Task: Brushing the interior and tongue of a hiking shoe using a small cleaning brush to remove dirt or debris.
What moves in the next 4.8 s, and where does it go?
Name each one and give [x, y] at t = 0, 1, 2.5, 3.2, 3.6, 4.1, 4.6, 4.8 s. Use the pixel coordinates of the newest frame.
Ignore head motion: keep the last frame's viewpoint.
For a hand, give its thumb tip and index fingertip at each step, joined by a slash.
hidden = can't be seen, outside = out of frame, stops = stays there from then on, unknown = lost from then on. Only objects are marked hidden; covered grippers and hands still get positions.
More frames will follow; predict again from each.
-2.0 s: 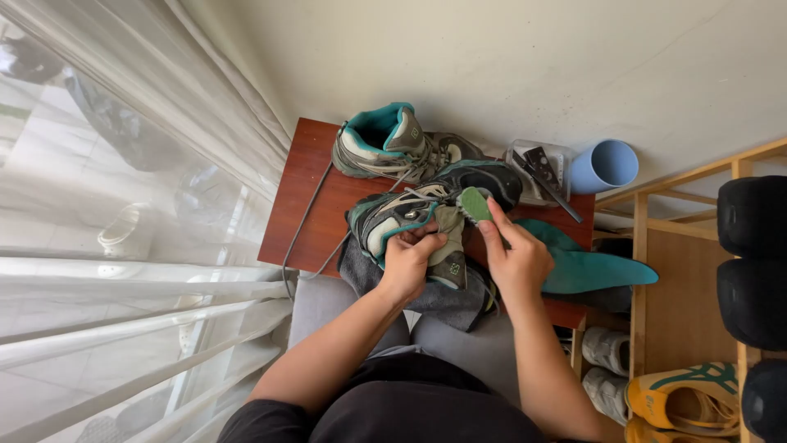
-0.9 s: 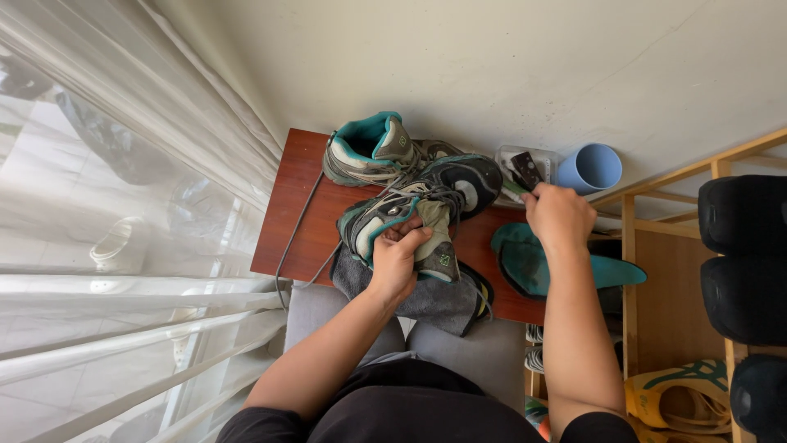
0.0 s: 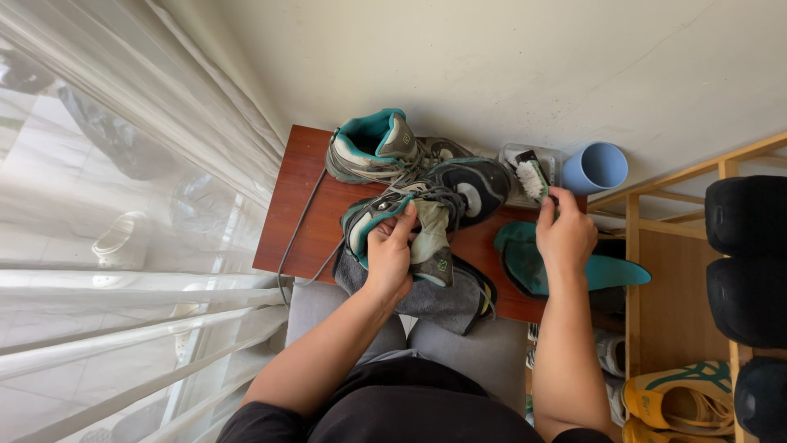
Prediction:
grey and teal hiking shoe: [427, 212] [439, 202] [440, 205] [436, 204] [440, 207] stops
green cleaning brush with white bristles: [539, 188] [479, 202] [479, 204] [452, 233] [481, 202] [461, 232] [476, 211] [485, 202]
right hand: [550, 200]/[551, 191] [486, 209]/[486, 195] [488, 218]/[486, 203] [460, 242]/[455, 230] [488, 217]/[487, 203] [468, 244]/[468, 230] [488, 217]/[485, 203] [495, 205]/[492, 192]

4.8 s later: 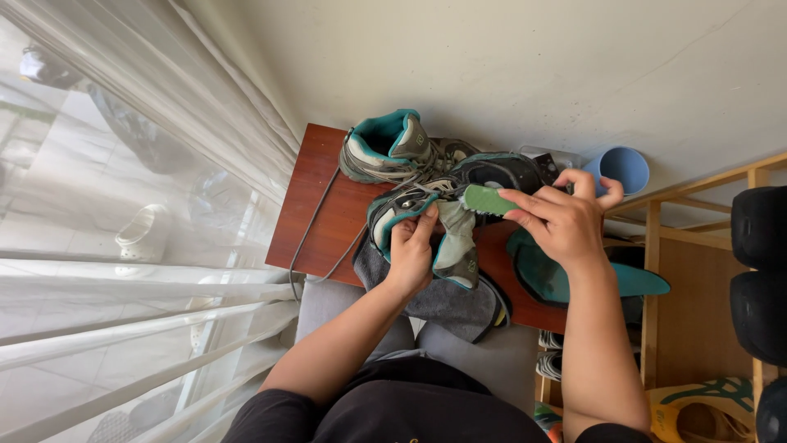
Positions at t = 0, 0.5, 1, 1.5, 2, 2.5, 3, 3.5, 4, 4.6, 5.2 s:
grey and teal hiking shoe: [455, 208] [454, 205] [469, 217] [474, 224] [476, 230] [476, 233] [474, 233] [477, 230] [477, 230] [475, 228] [476, 223]
green cleaning brush with white bristles: [498, 204] [493, 201] [591, 173] [601, 201] [589, 201] [521, 238] [564, 202] [546, 181] [553, 195] [518, 231] [486, 235]
left hand: [430, 204]/[439, 215] [427, 206]/[438, 214] [434, 206]/[439, 219] [455, 255]/[426, 203] [449, 254]/[440, 199] [455, 255]/[449, 200] [443, 256]/[439, 200] [446, 251]/[441, 196] [449, 249]/[446, 195] stops
right hand: [508, 208]/[505, 194] [505, 209]/[502, 195] [521, 192]/[569, 172] [535, 195]/[589, 197] [535, 217]/[583, 213] [520, 252]/[535, 226] [568, 212]/[577, 202] [551, 190]/[555, 178] [557, 222]/[563, 208] [537, 246]/[532, 234] [492, 251]/[491, 237]

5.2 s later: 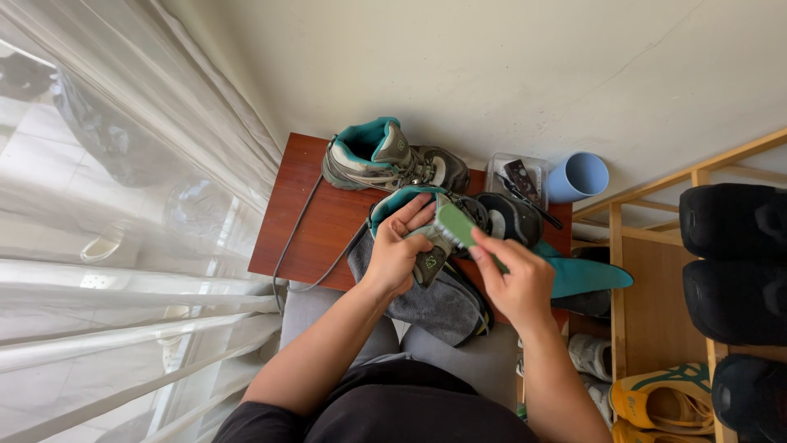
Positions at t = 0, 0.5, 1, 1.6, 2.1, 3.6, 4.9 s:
green cleaning brush with white bristles: [465, 233] [464, 200] [466, 222] [459, 199] [460, 234] [461, 238] [546, 202]
left hand: [431, 242]/[426, 193] [435, 241]/[431, 192] [430, 237]/[425, 190] [432, 234]/[426, 184] [429, 233]/[425, 182] [430, 231]/[427, 185] [405, 243]/[405, 190]
right hand: [471, 248]/[470, 234] [471, 213]/[472, 198] [473, 242]/[475, 220] [468, 216]/[466, 193] [473, 254]/[466, 230] [474, 260]/[466, 232] [563, 211]/[567, 211]

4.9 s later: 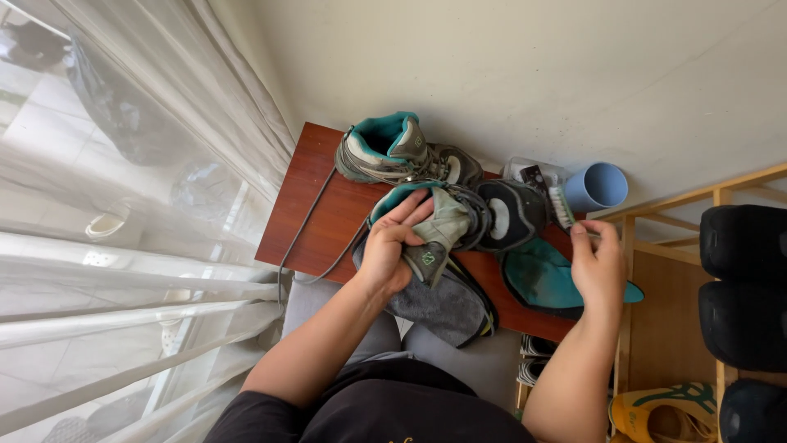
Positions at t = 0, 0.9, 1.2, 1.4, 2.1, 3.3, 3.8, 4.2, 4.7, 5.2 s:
grey and teal hiking shoe: [459, 218] [452, 196] [445, 188] [446, 188] [446, 189] [452, 184] [458, 192] stops
green cleaning brush with white bristles: [564, 212] [551, 208] [540, 209] [529, 208] [558, 203] [467, 196] [461, 205] [481, 193] [467, 216] [468, 222]
left hand: [419, 244]/[422, 190] [399, 247]/[393, 190] [399, 241]/[388, 188] [398, 237]/[387, 187] [396, 235]/[383, 193] [417, 234]/[394, 193] [413, 233]/[395, 190] [416, 236]/[399, 186] stops
right hand: [581, 223]/[584, 223] [561, 210]/[566, 213] [549, 218]/[557, 219] [533, 218]/[536, 211] [575, 214]/[571, 206] [478, 216]/[471, 200] [478, 219]/[473, 214] [498, 211]/[489, 200] [484, 231]/[477, 224] [484, 233]/[478, 230]

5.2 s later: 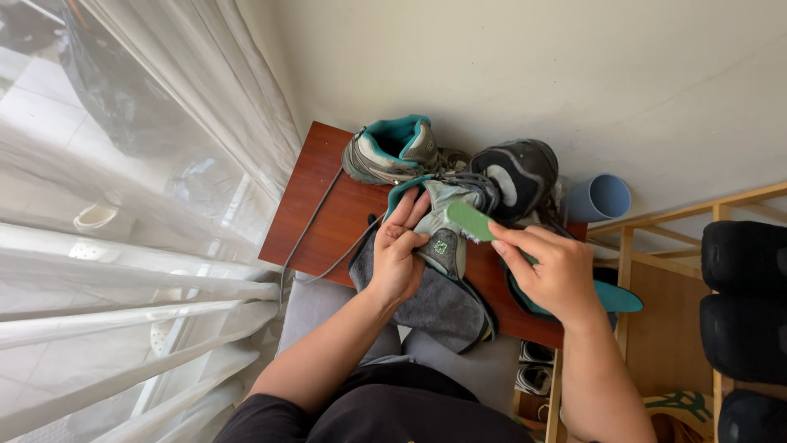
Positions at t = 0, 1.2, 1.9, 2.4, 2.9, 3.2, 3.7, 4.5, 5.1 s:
green cleaning brush with white bristles: [481, 228] [500, 214] [503, 214] [503, 214] [504, 217] [502, 216] [500, 203] [476, 202] [477, 210]
left hand: [423, 239]/[411, 192] [428, 241]/[416, 192] [430, 242]/[419, 191] [428, 245]/[419, 192] [427, 248]/[419, 194] [425, 246]/[416, 196] [454, 249]/[411, 190] stops
right hand: [497, 239]/[491, 235] [517, 229]/[508, 218] [518, 230]/[512, 217] [519, 227]/[511, 215] [520, 229]/[514, 219] [517, 227]/[512, 219] [517, 217]/[513, 193] [473, 196]/[504, 191] [469, 200]/[503, 195]

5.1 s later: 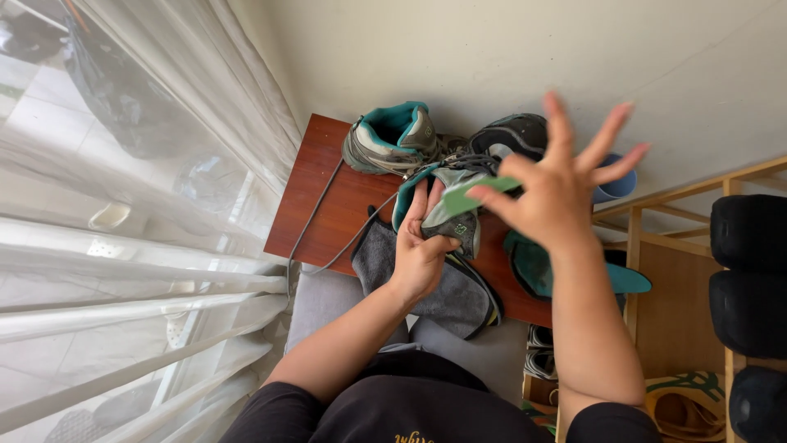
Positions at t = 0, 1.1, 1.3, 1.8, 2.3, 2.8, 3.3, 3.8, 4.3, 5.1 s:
green cleaning brush with white bristles: [477, 192] [538, 195] [532, 193] [554, 193] [549, 188] [491, 192] [481, 176] [455, 214] [491, 186] [455, 215]
left hand: [455, 239]/[424, 182] [438, 236]/[407, 173] [439, 237]/[407, 174] [438, 235]/[408, 174] [437, 238]/[406, 177] [443, 243]/[412, 178] [445, 239]/[415, 182] [456, 247]/[428, 185] stops
right hand: [469, 182]/[504, 176] [541, 199]/[553, 193] [537, 194]/[541, 190] [570, 200]/[574, 214] [561, 201]/[564, 202] [513, 179]/[530, 190] [473, 168]/[507, 169] [447, 209]/[479, 214] [486, 179]/[515, 193] [449, 206]/[483, 218]

